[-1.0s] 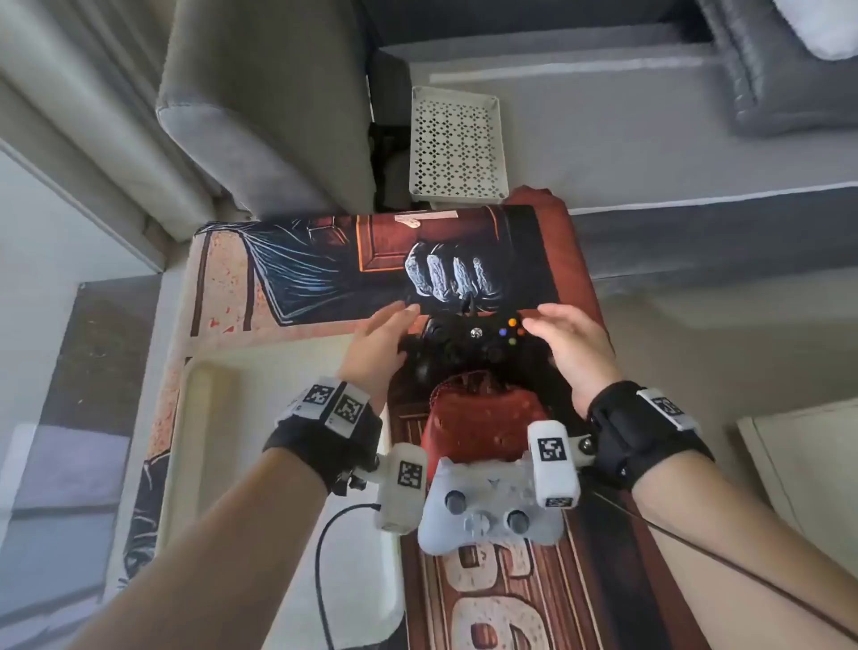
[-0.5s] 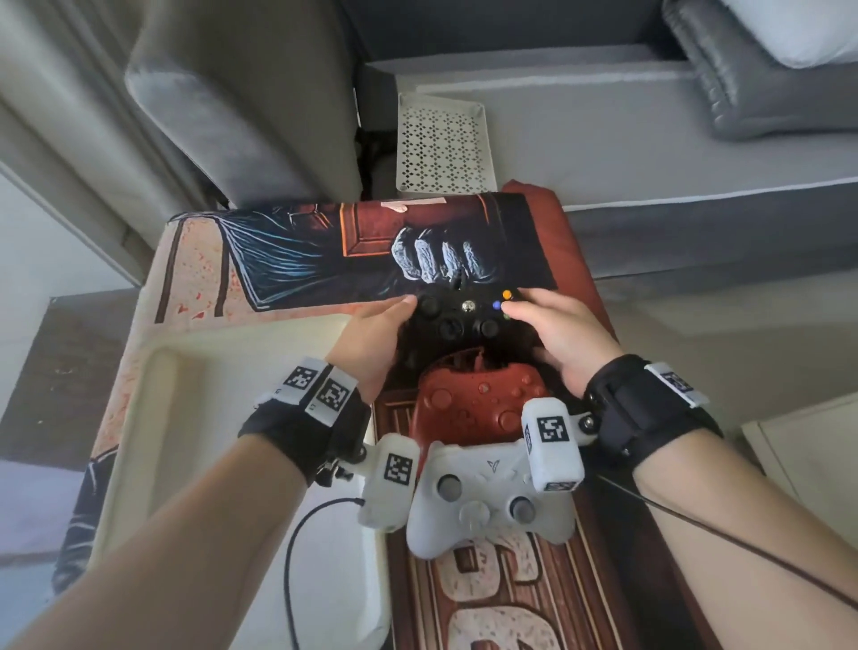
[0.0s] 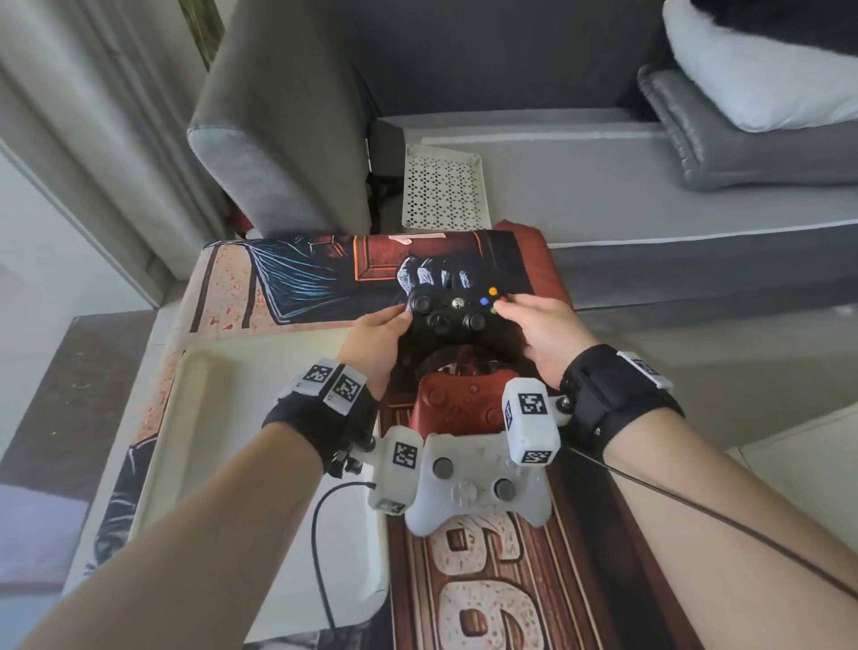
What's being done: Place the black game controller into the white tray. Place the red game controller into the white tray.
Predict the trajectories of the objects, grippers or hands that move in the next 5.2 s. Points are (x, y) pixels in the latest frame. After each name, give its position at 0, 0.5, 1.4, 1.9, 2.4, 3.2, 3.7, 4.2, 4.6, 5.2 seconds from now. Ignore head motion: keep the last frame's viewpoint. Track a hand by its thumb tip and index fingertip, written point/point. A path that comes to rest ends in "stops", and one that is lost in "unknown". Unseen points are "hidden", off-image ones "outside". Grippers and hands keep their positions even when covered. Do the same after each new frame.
black game controller: (457, 316) (309, 327) (268, 378) stops
red game controller: (466, 401) (466, 401) (466, 401) (466, 401) (466, 401) (469, 405) (459, 368) (298, 419) (245, 475) (256, 472)
left hand: (413, 317)/(418, 309) (250, 320)/(261, 308) (214, 377)/(228, 358) (175, 312)/(196, 293) (397, 357)/(396, 348) (423, 399)/(440, 398) (407, 355)/(418, 336) (230, 411)/(250, 391) (175, 477)/(194, 450) (188, 484)/(202, 442)
right hand: (488, 305)/(483, 301) (340, 317)/(334, 316) (301, 388)/(288, 377) (323, 365)/(350, 330) (487, 339)/(504, 317) (500, 388)/(491, 388) (493, 347)/(484, 339) (350, 385)/(345, 364) (292, 443)/(299, 418) (297, 446)/(310, 422)

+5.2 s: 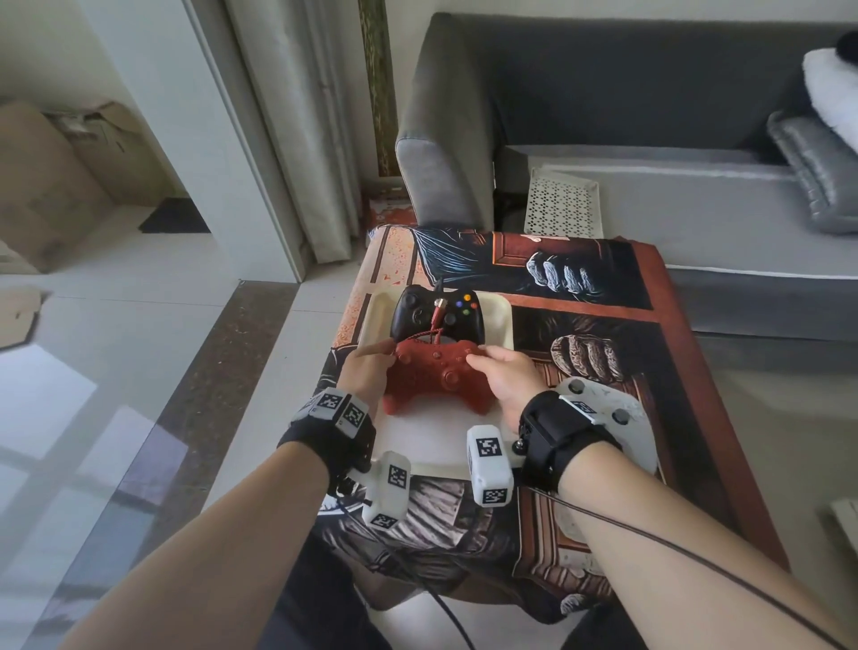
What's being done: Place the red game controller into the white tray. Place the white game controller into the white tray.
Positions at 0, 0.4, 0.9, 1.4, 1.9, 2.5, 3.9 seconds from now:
white game controller: (603, 407) (603, 407) (603, 407) (608, 411) (543, 376) (437, 426) (436, 419)
left hand: (394, 364)/(401, 342) (400, 338)/(416, 309) (564, 379)/(561, 361) (561, 397)/(554, 373) (498, 352)/(502, 353) (390, 394)/(404, 405) (378, 368)/(394, 371)
right hand: (463, 358)/(466, 349) (512, 346)/(518, 334) (644, 386)/(649, 371) (644, 421)/(637, 411) (581, 378)/(577, 361) (482, 419)/(474, 397) (480, 399)/(479, 382)

